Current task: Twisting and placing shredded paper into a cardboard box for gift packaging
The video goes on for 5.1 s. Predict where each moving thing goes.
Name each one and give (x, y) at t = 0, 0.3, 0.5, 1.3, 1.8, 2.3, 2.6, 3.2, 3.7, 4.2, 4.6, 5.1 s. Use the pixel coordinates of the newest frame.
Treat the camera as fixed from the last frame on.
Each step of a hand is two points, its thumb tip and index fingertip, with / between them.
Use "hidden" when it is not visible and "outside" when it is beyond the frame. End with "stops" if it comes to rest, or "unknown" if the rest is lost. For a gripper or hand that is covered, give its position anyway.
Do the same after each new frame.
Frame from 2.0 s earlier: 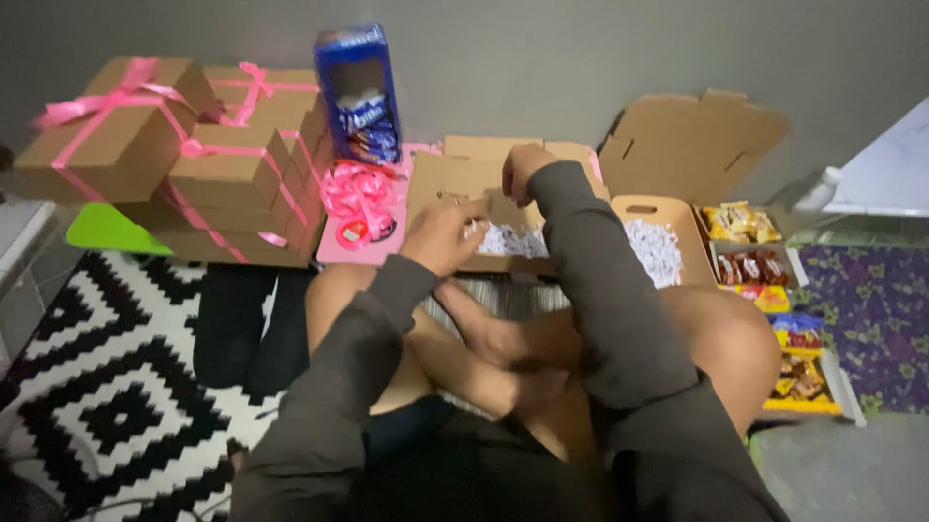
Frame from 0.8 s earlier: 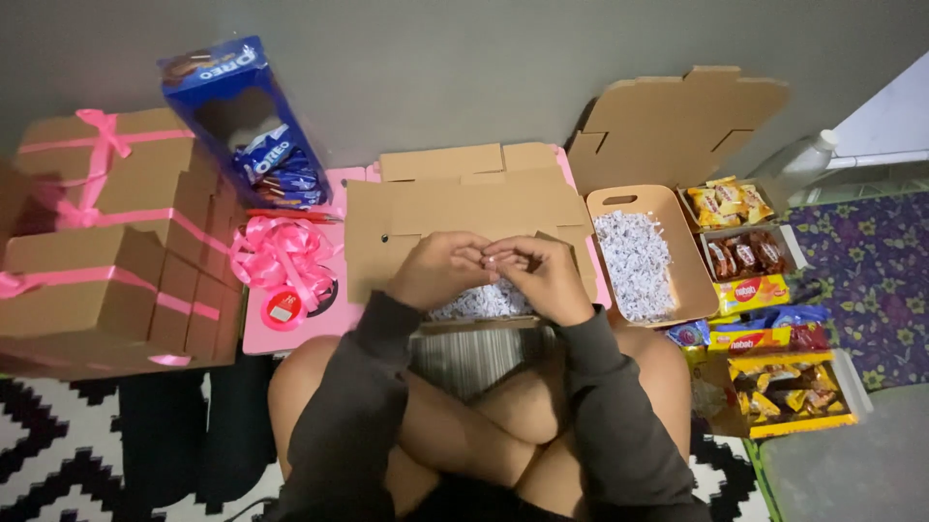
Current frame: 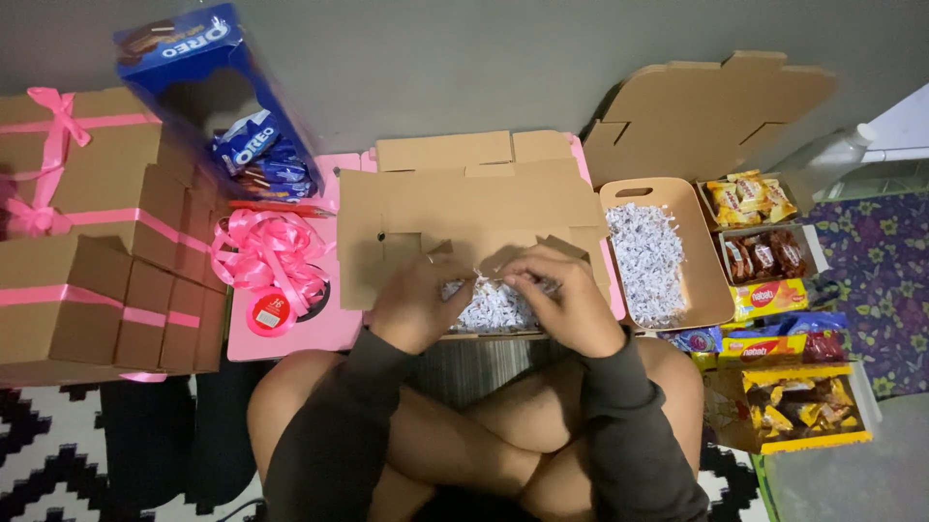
layer of white shredded paper: (491, 306) (500, 297) (501, 305) (497, 311) (497, 311) (497, 311) (497, 311) (497, 311) (497, 311) (527, 307) (534, 306) (526, 305)
left hand: (475, 283)/(482, 272) (496, 310)/(486, 271) (498, 294)/(479, 267) (564, 377)/(595, 343) (563, 490)/(693, 376) (443, 459)/(641, 390) (537, 367)/(540, 269) (498, 285)/(489, 248) (498, 285)/(488, 250) (541, 332)/(538, 266) (534, 321)/(539, 280) (497, 321)/(498, 276)
right hand: (505, 277)/(498, 275) (511, 296)/(514, 265) (512, 298)/(507, 289) (657, 247)/(665, 252) (638, 291)/(658, 283) (642, 285)/(653, 285) (663, 263)/(665, 260) (668, 253)/(674, 256) (659, 247)/(670, 261) (632, 288)/(648, 281) (624, 287)/(648, 257) (621, 275)/(663, 260)

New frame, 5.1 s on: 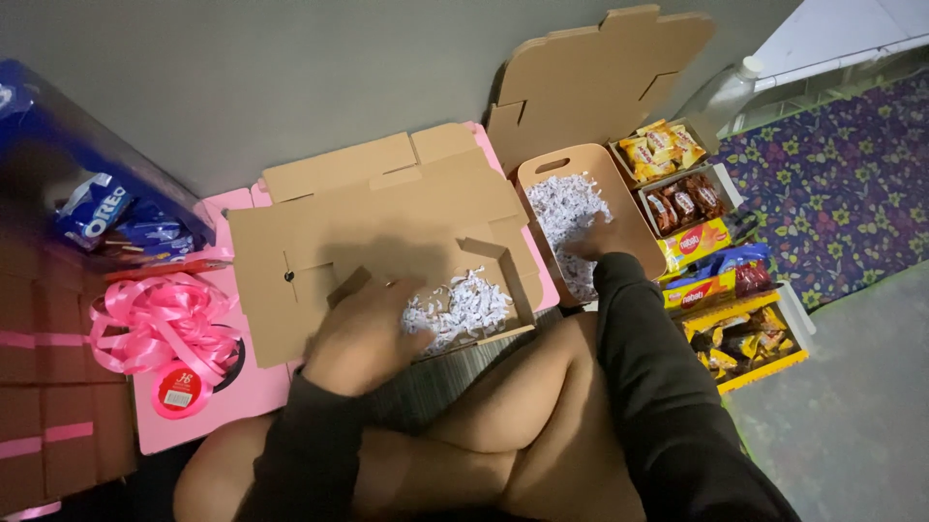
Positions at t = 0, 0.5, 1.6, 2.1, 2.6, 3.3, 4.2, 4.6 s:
clump of white shredded paper: hidden hidden hidden hidden hidden (619, 199) (448, 259) (467, 253)
left hand: (430, 333)/(423, 284) (407, 330)/(397, 293) (412, 333)/(406, 296) (410, 334)/(408, 296) (417, 331)/(401, 287) (427, 311)/(419, 280) (428, 277)/(429, 271) (415, 305)/(417, 300)
right hand: (559, 246)/(595, 221) (579, 241)/(597, 218) (557, 268)/(568, 229) (579, 231)/(587, 218) (600, 213)/(598, 222) (615, 156)/(627, 193) (427, 220)/(443, 266) (455, 213)/(472, 257)

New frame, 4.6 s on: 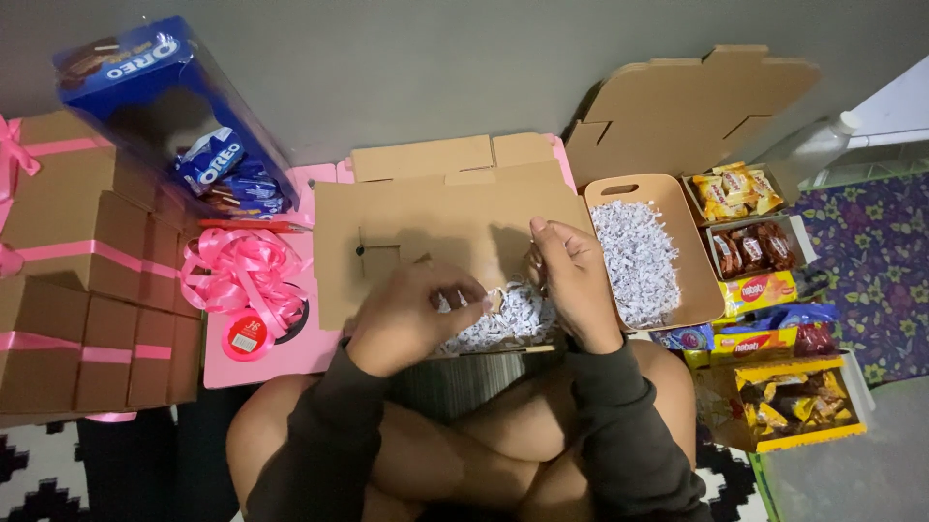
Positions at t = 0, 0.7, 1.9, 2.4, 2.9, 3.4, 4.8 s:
clump of white shredded paper: (540, 257) (527, 259) (516, 277) stops
left hand: (483, 298)/(484, 293) (510, 293)/(503, 267) (512, 278)/(513, 271) (478, 269)/(482, 263) (505, 283)/(510, 279) (513, 278)/(513, 274) (497, 299)/(484, 297)
right hand: (535, 217)/(544, 262) (530, 222)/(532, 268) (516, 237)/(506, 289) (508, 247)/(514, 293) (508, 244)/(508, 292) (511, 245)/(509, 299) (515, 243)/(516, 300)

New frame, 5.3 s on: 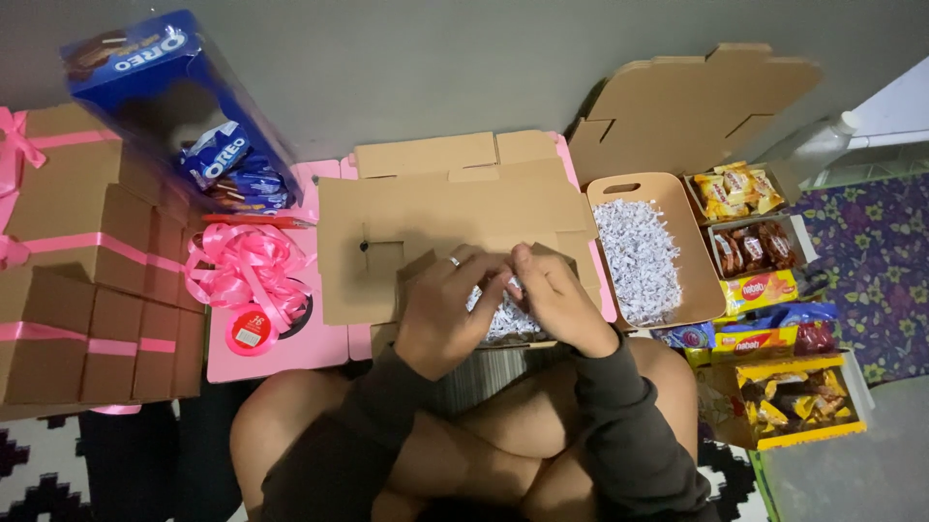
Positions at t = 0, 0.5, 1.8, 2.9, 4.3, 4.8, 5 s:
clump of white shredded paper: (515, 281) (508, 274) (531, 277) (557, 276) (553, 282) (573, 276) (569, 277)
left hand: (508, 277)/(513, 272) (484, 271)/(490, 272) (504, 305)/(490, 289) (514, 304)/(512, 288) (529, 293)/(526, 299) (504, 288)/(502, 287) (509, 299)/(502, 284)
right hand: (514, 244)/(519, 303) (498, 266)/(520, 301) (534, 235)/(530, 296) (577, 218)/(572, 256) (573, 230)/(572, 262) (593, 226)/(593, 258) (588, 226)/(587, 258)

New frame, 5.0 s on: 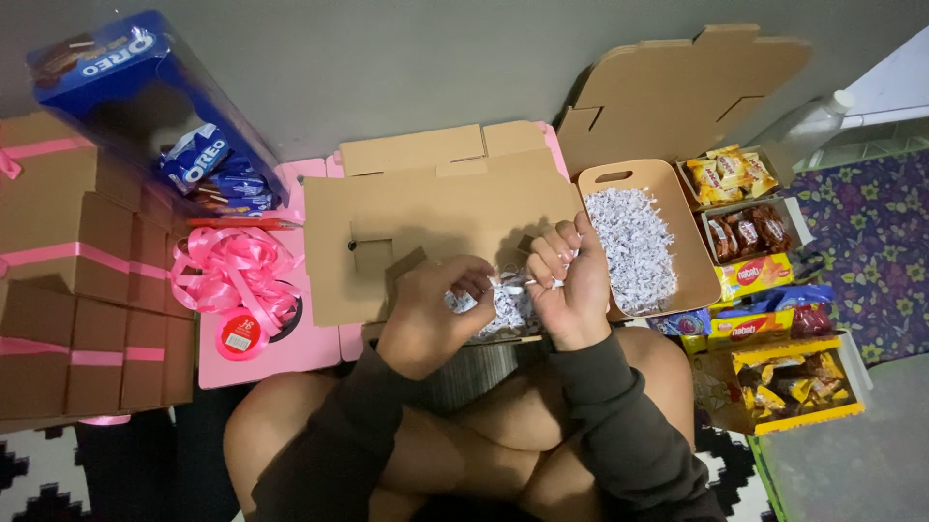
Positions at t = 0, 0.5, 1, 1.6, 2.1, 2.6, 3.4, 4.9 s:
clump of white shredded paper: (560, 268) (544, 274) (563, 267) (538, 268) (536, 268) (505, 256) (487, 259) (479, 271)
left hand: (499, 293)/(492, 278) (518, 289)/(519, 284) (500, 293)/(485, 287) (525, 296)/(534, 286) (503, 298)/(498, 292) (505, 267)/(497, 270) (479, 279)/(473, 264) (471, 279)/(462, 296)
right hand: (578, 216)/(578, 248) (562, 218)/(565, 253) (582, 214)/(582, 249) (552, 217)/(547, 253) (558, 214)/(545, 253) (520, 223)/(501, 261) (486, 246)/(487, 278) (477, 264)/(460, 278)

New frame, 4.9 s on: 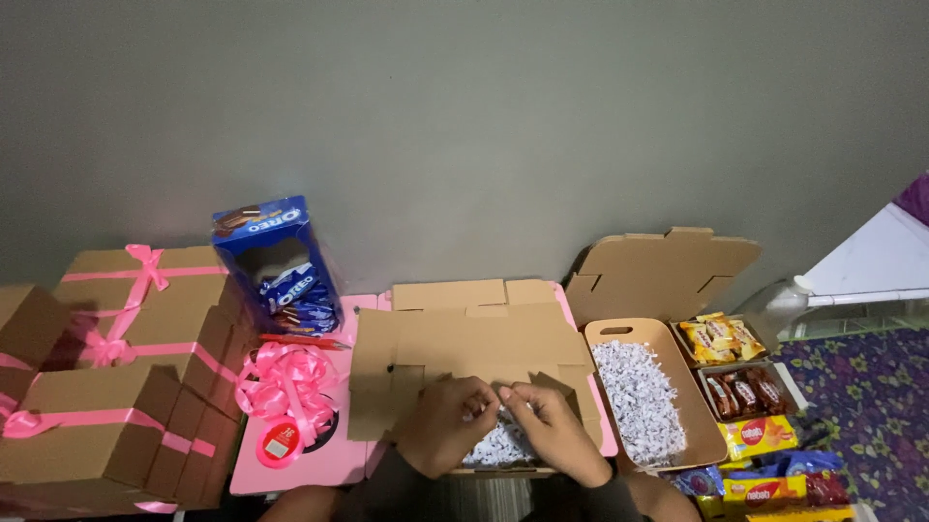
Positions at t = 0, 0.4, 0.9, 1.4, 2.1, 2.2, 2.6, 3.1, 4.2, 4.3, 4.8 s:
clump of white shredded paper: (502, 399) (509, 398) (508, 396) (509, 397) (509, 400) (508, 404) (508, 407) (508, 404) (526, 393) (528, 396) (518, 406)
left hand: (496, 404)/(487, 420) (510, 406)/(509, 378) (488, 410)/(467, 431) (516, 411)/(516, 418) (501, 399)/(498, 408) (495, 402)/(491, 413) (483, 421)/(474, 430) (504, 422)/(499, 423) (514, 406)/(510, 418) (515, 407)/(519, 407) (519, 411)/(522, 406)
right hand: (500, 392)/(484, 404) (507, 390)/(519, 419) (503, 386)/(524, 412) (524, 376)/(528, 413) (508, 389)/(512, 418) (509, 391)/(519, 420) (507, 400)/(528, 429) (510, 393)/(535, 427) (515, 381)/(510, 386) (513, 382)/(509, 385) (523, 377)/(512, 367)

